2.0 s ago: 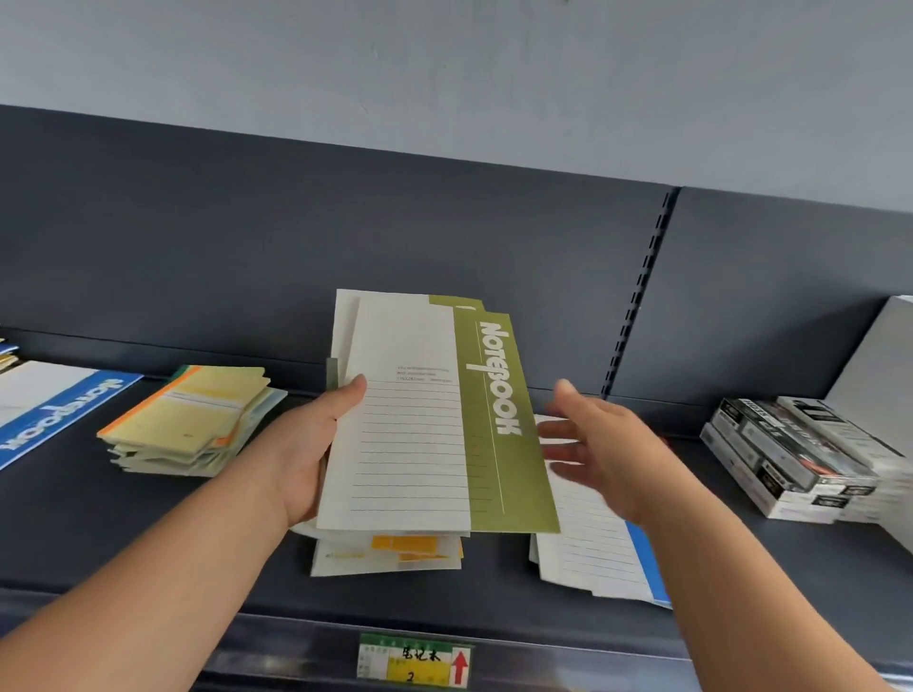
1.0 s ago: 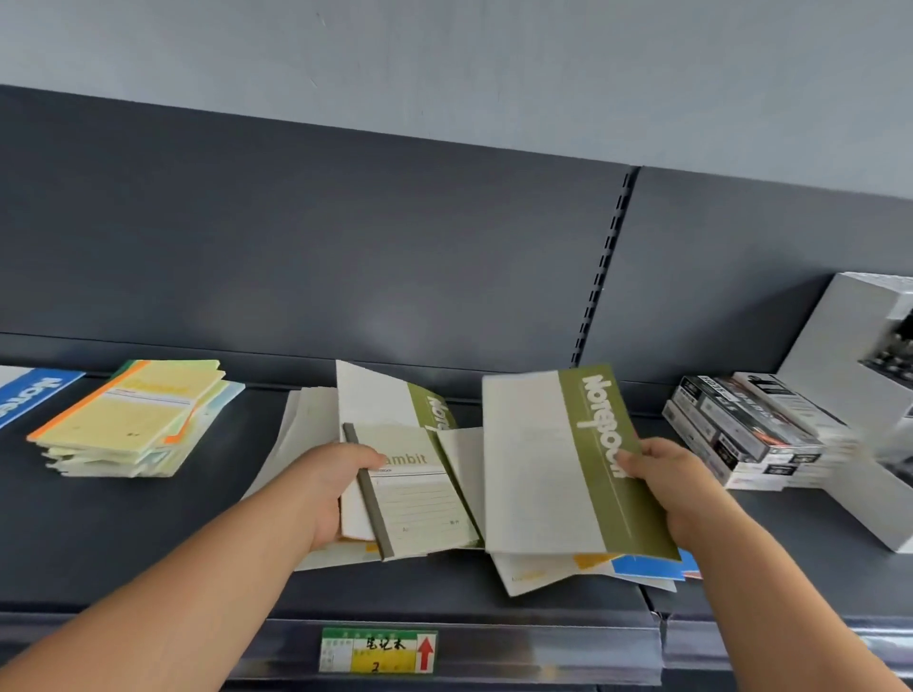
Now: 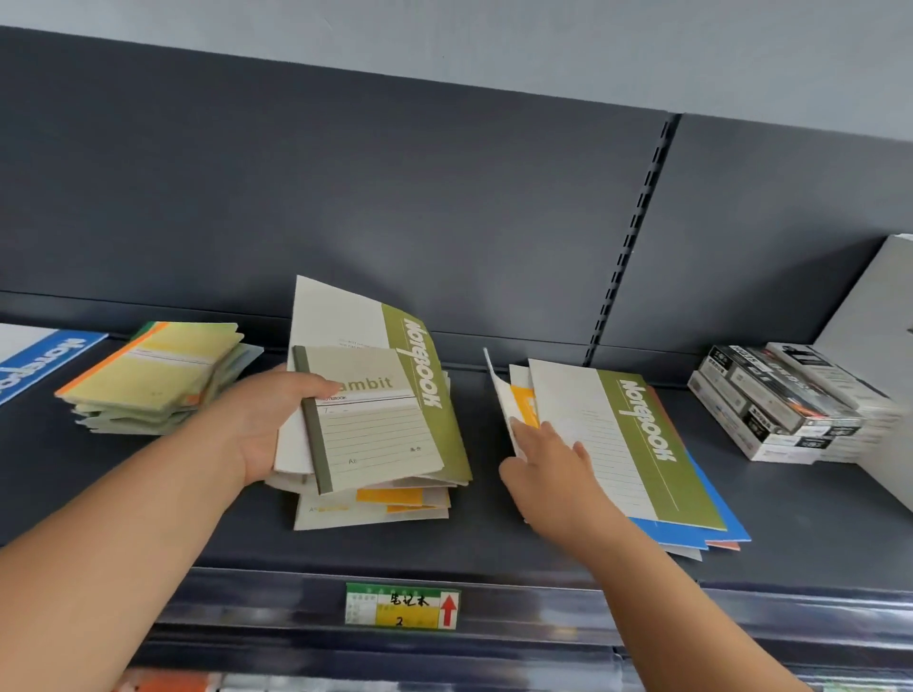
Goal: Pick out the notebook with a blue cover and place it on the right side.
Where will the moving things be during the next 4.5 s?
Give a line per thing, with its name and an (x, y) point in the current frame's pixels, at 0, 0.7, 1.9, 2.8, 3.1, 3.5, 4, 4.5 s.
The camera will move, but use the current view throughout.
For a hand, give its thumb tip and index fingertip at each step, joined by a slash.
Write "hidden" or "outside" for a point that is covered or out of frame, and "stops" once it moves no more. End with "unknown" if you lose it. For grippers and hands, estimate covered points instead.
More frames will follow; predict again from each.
white and orange notebook: (522, 407) (326, 433) (352, 415) stops
small gray Gambit notebook: (368, 415) (152, 387) (273, 341) hidden hidden (172, 374) stops
white and olive green notebook: (371, 342) (174, 291) outside (127, 302) (359, 320) (531, 384) (591, 423) (591, 423)
left hand: (346, 388)/(339, 382) (69, 356)/(91, 353) outside outside/(0, 294) (282, 350)/(299, 319) (422, 382)/(427, 380) (470, 424)/(456, 376) (172, 377)/(155, 317)
right hand: (517, 458)/(500, 438) (283, 356)/(276, 375) (282, 328)/(295, 314) (225, 340)/(193, 354) (459, 325)/(406, 350) (582, 413)/(570, 385) (603, 428)/(625, 392) (279, 349)/(292, 317)

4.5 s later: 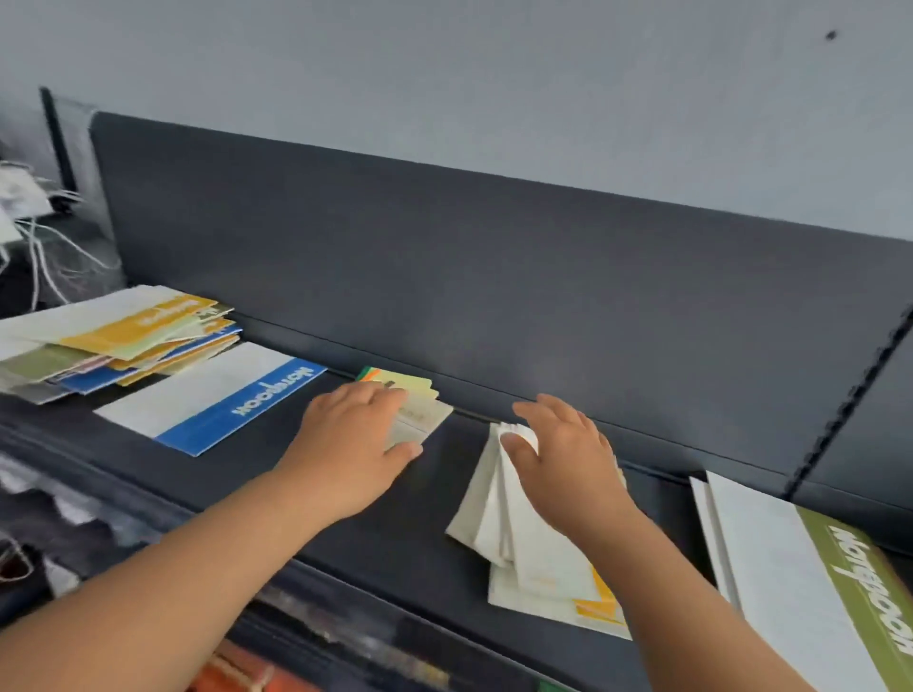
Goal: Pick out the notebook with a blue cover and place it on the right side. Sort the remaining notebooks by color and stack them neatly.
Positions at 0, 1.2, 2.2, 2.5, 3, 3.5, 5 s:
white and orange notebook: (121, 318) (121, 318) (94, 296) (86, 267) (75, 235) (63, 238) (698, 412)
white and orange notebook: hidden hidden (93, 349) (87, 338) (109, 323) (142, 360) (487, 392)
white and olive green notebook: hidden hidden (86, 367) (76, 359) (95, 341) (124, 383) (510, 470)
white and olive green notebook: (36, 361) (36, 361) (59, 381) (47, 375) (63, 356) (84, 398) (479, 516)
left hand: (423, 432)/(412, 376) (30, 318)/(19, 291) (78, 303)/(95, 293) (80, 297)/(99, 276) (103, 265)/(131, 283) (119, 286)/(165, 306) (456, 394)/(451, 397)
right hand: (508, 425)/(513, 395) (136, 334)/(146, 344) (133, 319)/(191, 324) (119, 306)/(139, 306) (145, 294)/(166, 292) (208, 335)/(235, 329) (716, 453)/(713, 448)

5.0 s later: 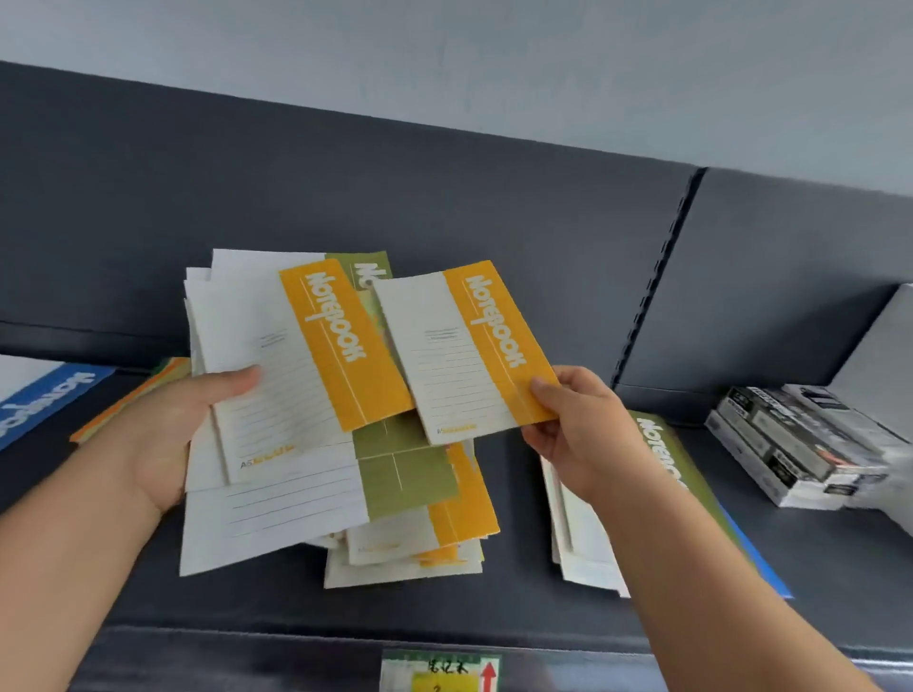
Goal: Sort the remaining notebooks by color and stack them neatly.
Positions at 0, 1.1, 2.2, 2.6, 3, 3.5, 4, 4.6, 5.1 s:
white and orange notebook: (464, 352) (350, 516) (350, 516) (350, 516) (350, 516) (350, 516) hidden hidden hidden
white and orange notebook: (302, 364) (226, 403) (395, 376) (410, 382) (350, 386) (421, 422) (410, 437) stops
small green Gambit notebook: hidden (349, 398) (361, 474) (371, 473) (290, 447) (217, 413) (135, 449) (224, 384) (173, 397)
white and olive green notebook: (342, 442) (264, 505) (269, 436) (239, 415) (233, 428) (193, 392) (75, 434) outside outside
white and olive green notebook: (314, 499) (245, 568) (302, 579) (255, 569) (296, 562) (208, 553) (129, 608) outside outside
left hand: (255, 374)/(263, 376) (158, 420)/(177, 409) (271, 442)/(283, 403) (211, 443)/(221, 403) (247, 432)/(256, 412) (149, 419)/(164, 392) (50, 460)/(61, 429) outside outside
right hand: (531, 381)/(528, 377) (465, 440)/(477, 419) (435, 408)/(426, 405) (447, 413)/(438, 409) (392, 409)/(383, 403) (460, 428)/(455, 431) (127, 434)/(196, 426) (248, 393)/(246, 389) (197, 387)/(205, 396)

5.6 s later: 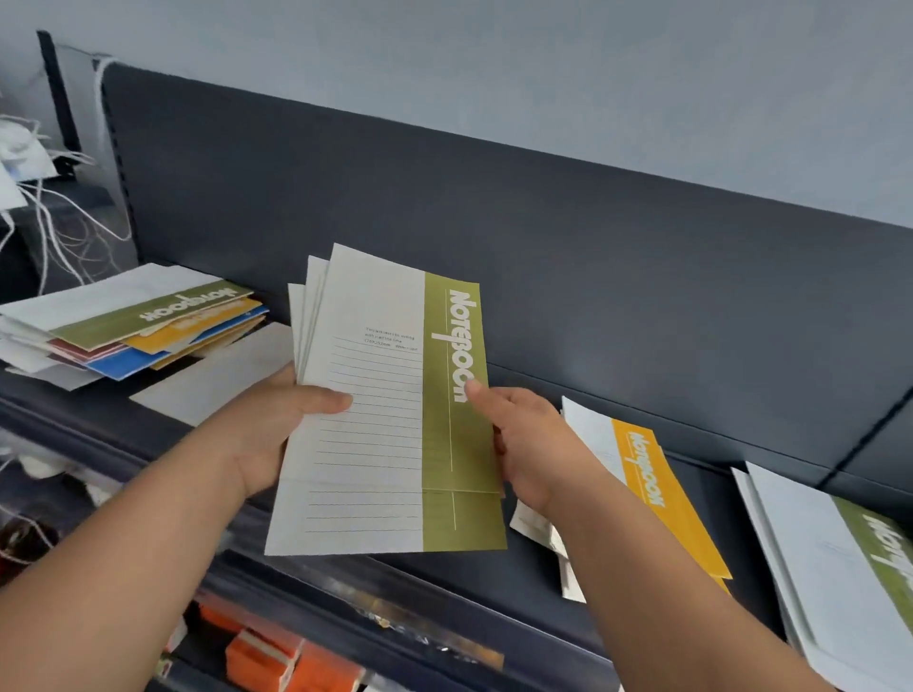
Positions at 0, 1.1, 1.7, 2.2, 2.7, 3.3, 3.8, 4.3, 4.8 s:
white and olive green notebook: (399, 378) outside outside outside outside outside hidden hidden hidden
white and olive green notebook: (388, 521) outside (784, 497) (893, 587) (904, 593) (910, 609) outside stops
white and red notebook: hidden hidden (761, 348) (854, 433) (846, 444) (899, 493) (900, 525) stops
white and orange notebooks: hidden hidden hidden hidden (758, 480) (746, 452) (830, 527) (898, 551) outside
white and gray notebook: hidden hidden hidden hidden (814, 450) (828, 362) (856, 427) (887, 496) (867, 527)
left hand: (353, 407)/(367, 366) (859, 538)/(847, 526) (763, 450)/(750, 439) (875, 503)/(870, 515) (866, 497)/(844, 497) (812, 454)/(790, 431) outside/(896, 501) (912, 531)/(904, 508) (845, 513)/(843, 505)
right hand: (462, 382)/(460, 400) outside outside outside outside outside outside outside outside

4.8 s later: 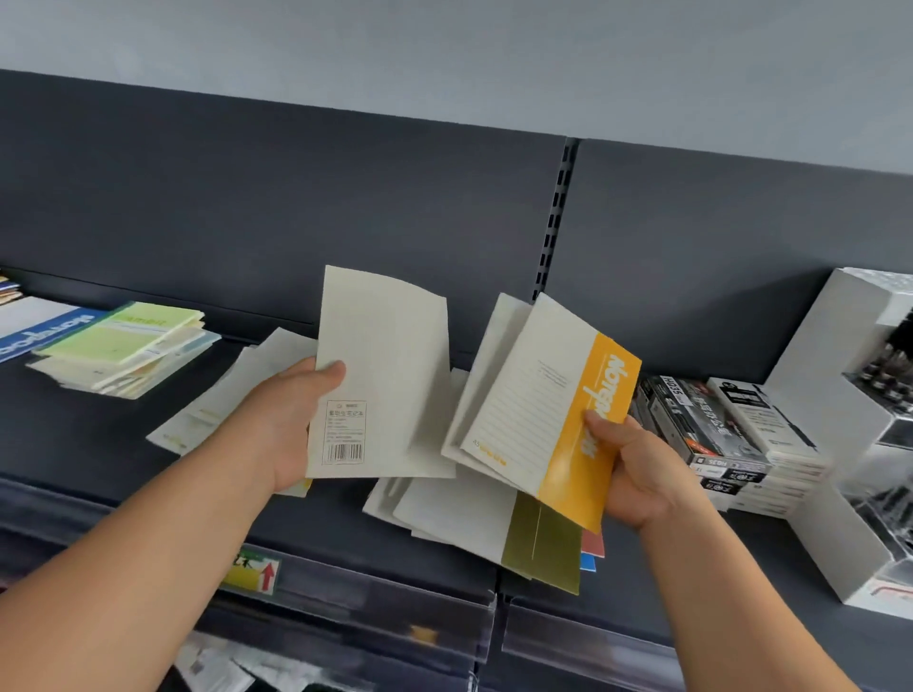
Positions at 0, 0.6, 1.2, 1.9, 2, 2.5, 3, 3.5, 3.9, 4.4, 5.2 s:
white and orange notebooks: (549, 411) (359, 395) (336, 389) (305, 409) (301, 407) (292, 373) stops
white and gray notebook: (382, 378) (264, 361) (180, 364) (220, 373) (224, 362) (204, 359) hidden hidden hidden hidden hidden
white and olive green notebook: hidden outside outside outside outside outside outside outside outside outside (50, 324)
left hand: (348, 366)/(365, 363) (249, 327)/(301, 352) (146, 373)/(167, 349) (237, 372)/(241, 375) (248, 369)/(240, 371) (210, 361)/(193, 320) outside outside outside outside outside
right hand: (576, 419)/(573, 405) (339, 389)/(332, 378) (313, 392)/(311, 380) (311, 403)/(318, 398) (293, 397)/(313, 390) (240, 372)/(296, 333) outside outside outside outside outside

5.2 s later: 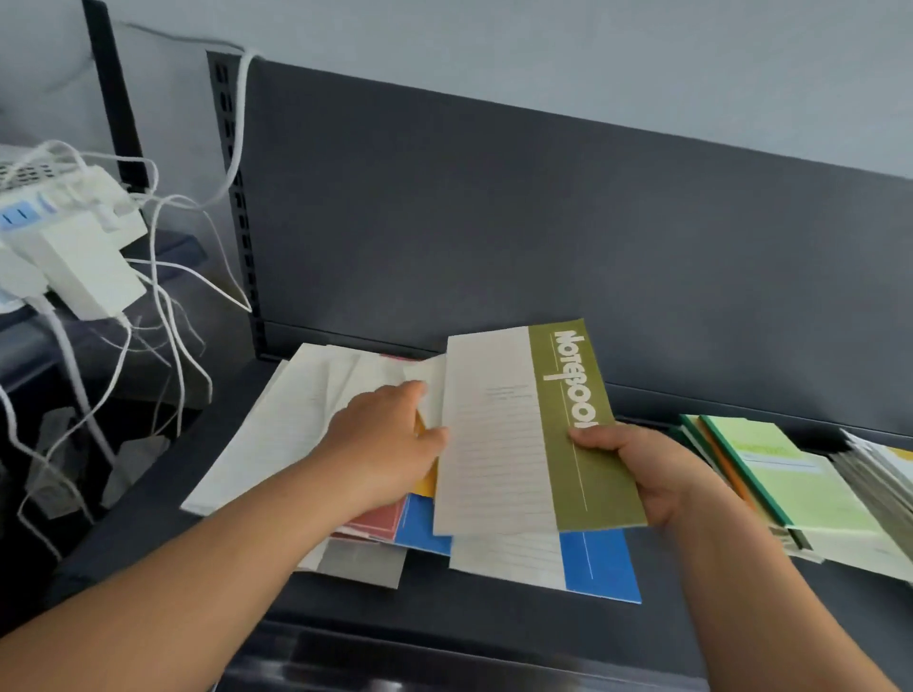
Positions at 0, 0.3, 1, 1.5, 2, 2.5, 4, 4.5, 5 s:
white and olive green notebook: (531, 431) (542, 466) (605, 420) (674, 420) (793, 459) outside outside outside outside
white and blue notebook: (549, 556) (549, 556) (581, 545) (745, 583) (800, 626) outside outside outside outside
small blue Gambit notebook with gray notebooks: hidden (466, 412) (539, 351) (627, 334) (732, 348) outside outside outside outside
left hand: (446, 418)/(428, 387) (499, 489)/(474, 459) (530, 422)/(484, 413) (681, 449)/(670, 430) (754, 481)/(774, 458) outside outside unknown
right hand: (565, 441)/(556, 441) (584, 470)/(588, 460) (670, 442)/(651, 426) (761, 446)/(759, 414) outside outside outside outside outside

